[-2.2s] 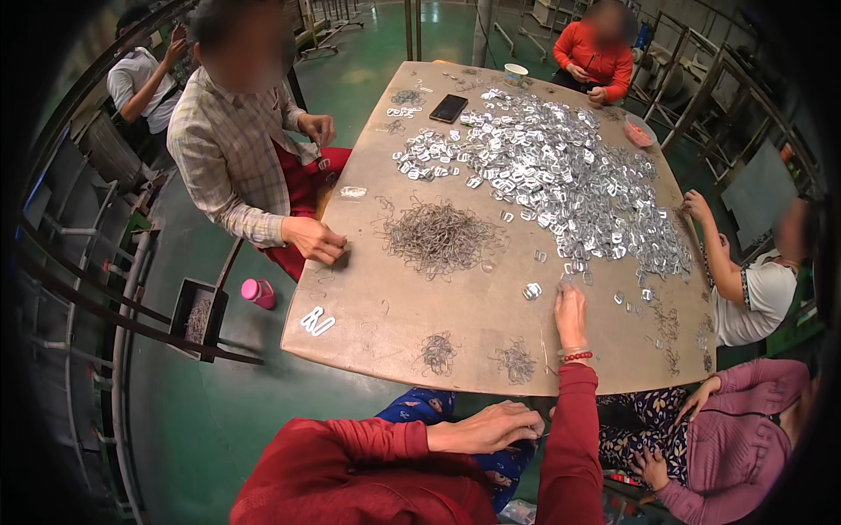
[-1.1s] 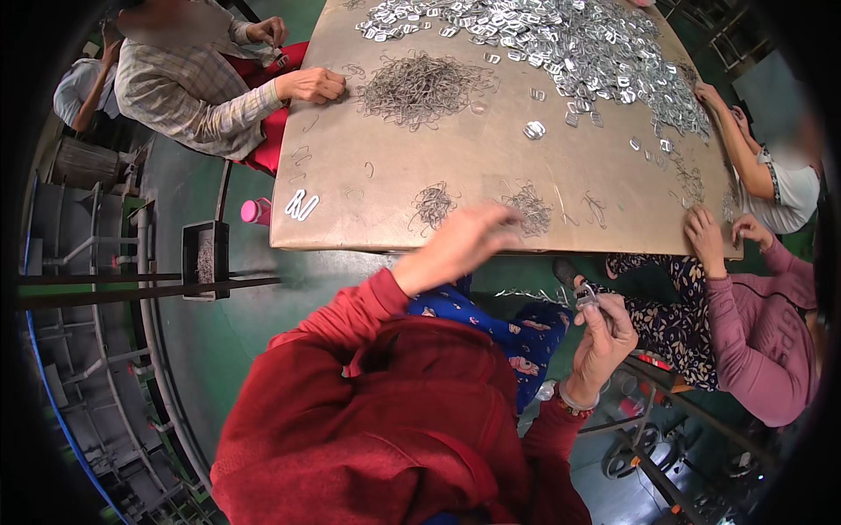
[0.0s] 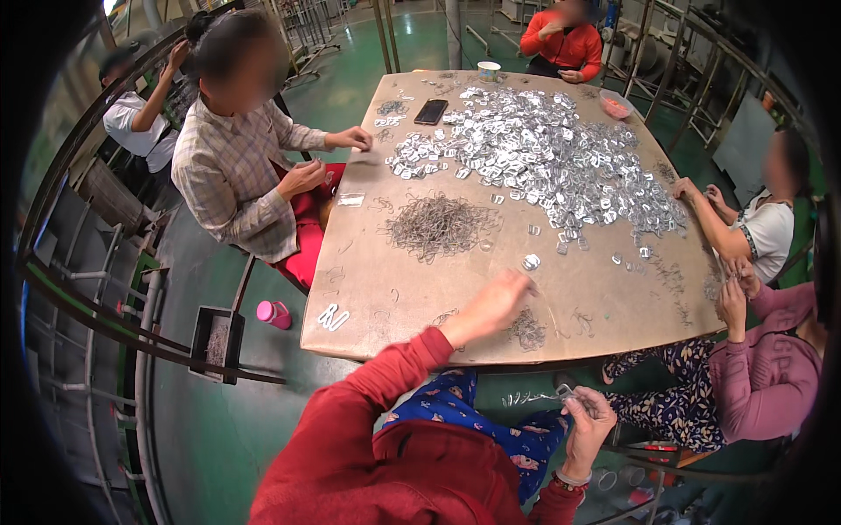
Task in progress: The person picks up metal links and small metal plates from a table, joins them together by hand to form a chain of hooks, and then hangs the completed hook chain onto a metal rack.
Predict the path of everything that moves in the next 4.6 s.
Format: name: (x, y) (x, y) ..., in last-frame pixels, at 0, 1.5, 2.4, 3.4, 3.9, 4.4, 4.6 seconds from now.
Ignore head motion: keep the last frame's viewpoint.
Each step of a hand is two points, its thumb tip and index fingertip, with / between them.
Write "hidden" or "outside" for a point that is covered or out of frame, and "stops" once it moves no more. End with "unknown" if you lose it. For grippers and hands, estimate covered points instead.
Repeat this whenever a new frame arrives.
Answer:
chain of metal hooks and plates: (536, 396) (551, 394) (564, 373) (551, 361) (554, 375) (571, 377) (573, 372)
small slotted metal plate: (531, 262) (531, 262) (586, 344) (570, 356) (574, 368) hidden hidden
left hand: (522, 297)/(530, 290) (543, 395)/(549, 390) (555, 379)/(561, 375) (475, 243)/(470, 241) (474, 249)/(478, 242) (567, 376)/(571, 369) (567, 372)/(570, 366)
right hand: (569, 398)/(576, 391) (540, 288)/(543, 276) (581, 358)/(594, 344) (571, 373)/(578, 363) (571, 382)/(586, 370) (571, 383)/(576, 377) (575, 382)/(581, 376)

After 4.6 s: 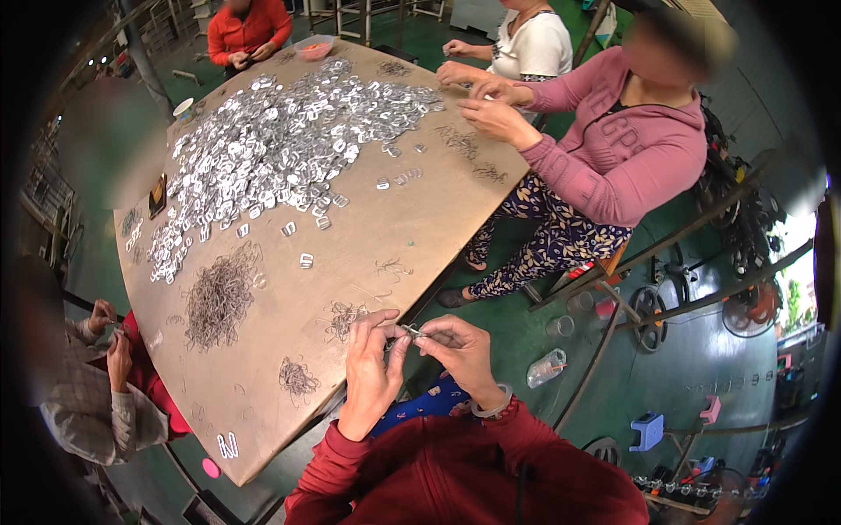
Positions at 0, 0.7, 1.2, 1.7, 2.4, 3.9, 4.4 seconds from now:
chain of metal hooks and plates: (409, 333) hidden hidden (410, 325) (399, 339) (418, 345) (424, 341)
small slotted metal plate: (306, 260) (306, 260) (341, 253) (411, 316) (426, 324) hidden hidden
left hand: (403, 339)/(399, 333) (399, 344)/(397, 338) (389, 349)/(392, 341) (405, 342)/(401, 336) (247, 268)/(245, 264) (407, 347)/(407, 345) (420, 353)/(420, 346)
right hand: (420, 338)/(421, 328) (361, 264)/(353, 257) (344, 243)/(340, 239) (422, 321)/(419, 306) (436, 328)/(440, 316) (429, 344)/(425, 336) (330, 220)/(321, 215)

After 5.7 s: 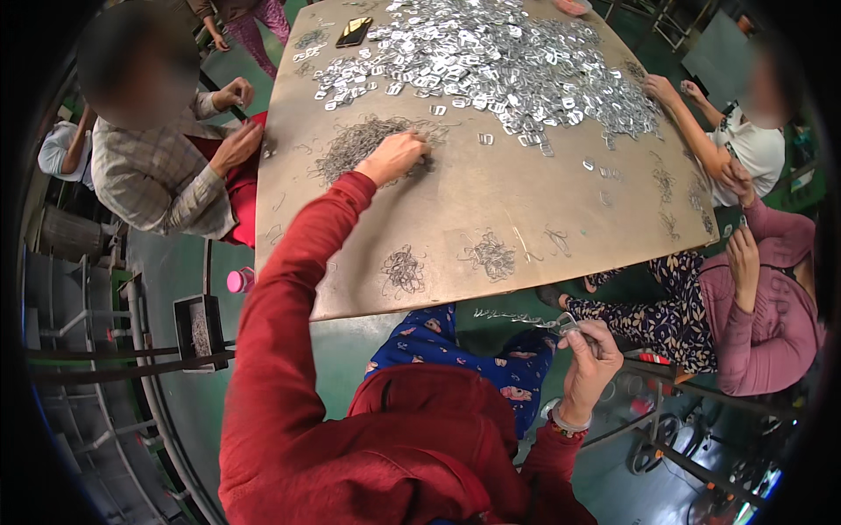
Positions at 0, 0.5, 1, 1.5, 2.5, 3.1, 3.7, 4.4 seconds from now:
chain of metal hooks and plates: (526, 319) (537, 329) (521, 355) (519, 349) (528, 347) (520, 342) (506, 336) (522, 335)
small slotted metal plate: (566, 322) (572, 329) (553, 355) (544, 346) (554, 342) (543, 344) (540, 332) (545, 332)
left hand: (419, 158)/(419, 154) (413, 128)/(411, 122) (446, 151)/(447, 153) (554, 225)/(555, 216) (399, 122)/(402, 124) (530, 219)/(531, 213) (401, 164)/(401, 159) (407, 141)/(409, 133)
right hand: (568, 333)/(576, 325) (574, 342)/(583, 334) (558, 365)/(565, 357) (548, 355)/(554, 350) (558, 350)/(565, 345) (547, 354)/(555, 348) (546, 341)/(552, 335) (550, 342)/(557, 334)

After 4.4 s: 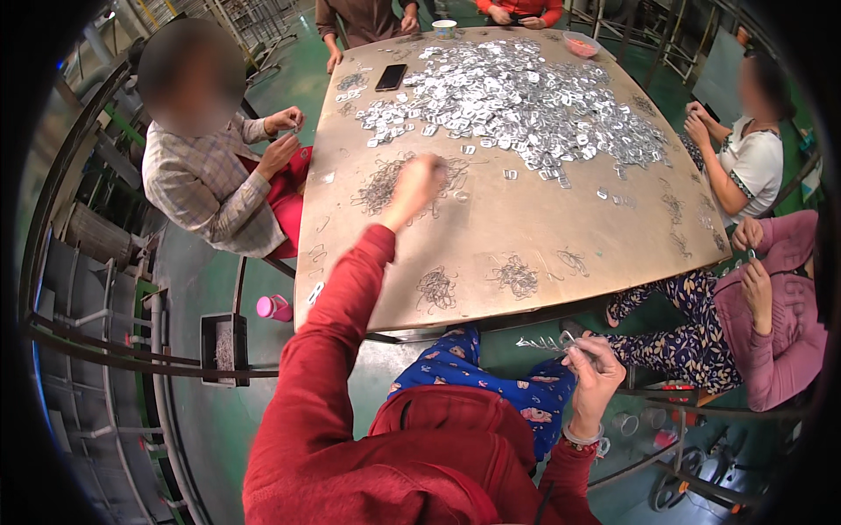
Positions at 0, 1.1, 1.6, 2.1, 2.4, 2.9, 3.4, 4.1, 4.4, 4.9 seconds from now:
handful of slotted metal plates: hidden hidden (562, 148) (560, 198) (556, 212) stops
left hand: (443, 174)/(445, 168) (557, 324)/(561, 317) (535, 367)/(544, 358) (546, 367)/(552, 366) (550, 377)/(555, 377) (548, 382)/(553, 379) (550, 376)/(555, 376) (546, 377)/(553, 373) (550, 378)/(557, 377) (545, 386)/(554, 387)
right hand: (572, 350)/(579, 342) (592, 218)/(600, 200) (538, 136)/(555, 127) (540, 220)/(549, 195) (585, 205)/(590, 184) (571, 231)/(570, 215) (582, 222)/(581, 219) (593, 223)/(591, 208) (583, 230)/(581, 224) (580, 233)/(582, 228)

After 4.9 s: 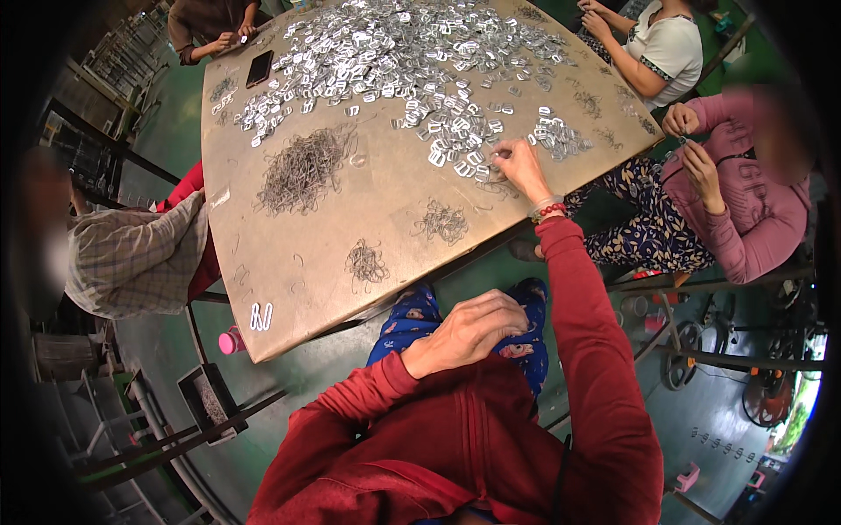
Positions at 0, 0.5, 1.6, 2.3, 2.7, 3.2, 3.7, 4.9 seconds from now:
chain of metal hooks and plates: hidden hidden (536, 255) (508, 265) (521, 253) (549, 260) (530, 254) (510, 268)
small slotted metal plate: (499, 155) (485, 127) (538, 244) (546, 243) (546, 231) (548, 207) (556, 233) (527, 253)
thin wire hook: hidden hidden hidden hidden hidden hidden (335, 159) (459, 204)
left hand: (512, 326)/(520, 326) (504, 318)/(511, 313) (526, 273)/(527, 266) (418, 216)/(415, 205) (330, 167)/(314, 172) (316, 174)/(312, 171) (339, 158)/(334, 159) (455, 216)/(458, 217)
right hand: (494, 156)/(495, 150) (485, 133)/(483, 132) (546, 249)/(544, 233) (556, 253)/(565, 232) (558, 243)/(568, 221) (558, 224)/(556, 204) (566, 241)/(571, 224) (537, 261)/(540, 247)

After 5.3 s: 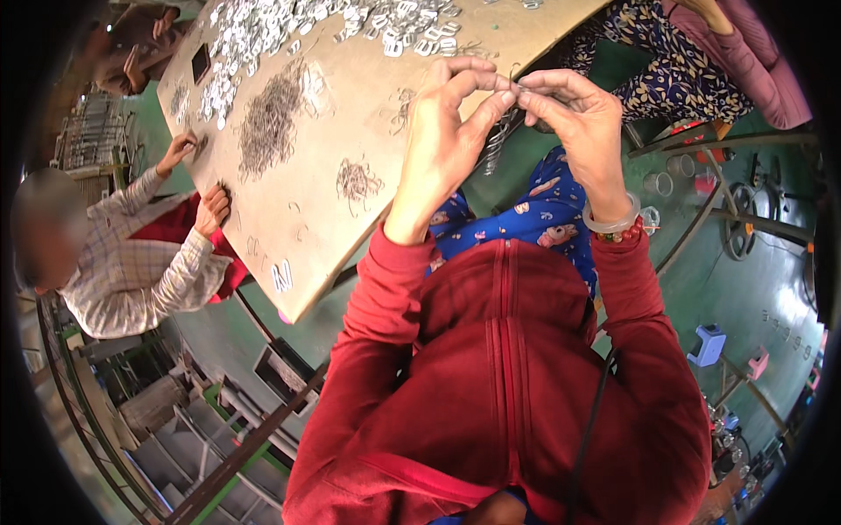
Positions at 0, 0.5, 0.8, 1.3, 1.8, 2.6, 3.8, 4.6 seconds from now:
chain of metal hooks and plates: (503, 129) (503, 92) (495, 99) (426, 210) (430, 183) (514, 91) (502, 127) hidden
thin wire hook: (513, 79) (503, 85) (498, 89) hidden hidden hidden hidden hidden
small slotted metal plate: hidden hidden hidden (450, 34) (475, 7) (527, 60) (444, 26) hidden
left hand: (503, 101)/(501, 92) (497, 87)/(497, 77) (487, 109)/(490, 100) (500, 115)/(500, 108) (507, 108)/(506, 99) (511, 110)/(498, 88) (433, 31)/(434, 20) (611, 23)/(596, 29)
right hand: (522, 98)/(519, 84) (516, 89)/(511, 74) (535, 30)/(523, 15) (452, 40)/(439, 20) (474, 13)/outside (541, 68)/(532, 49) (470, 51)/(464, 37) unknown

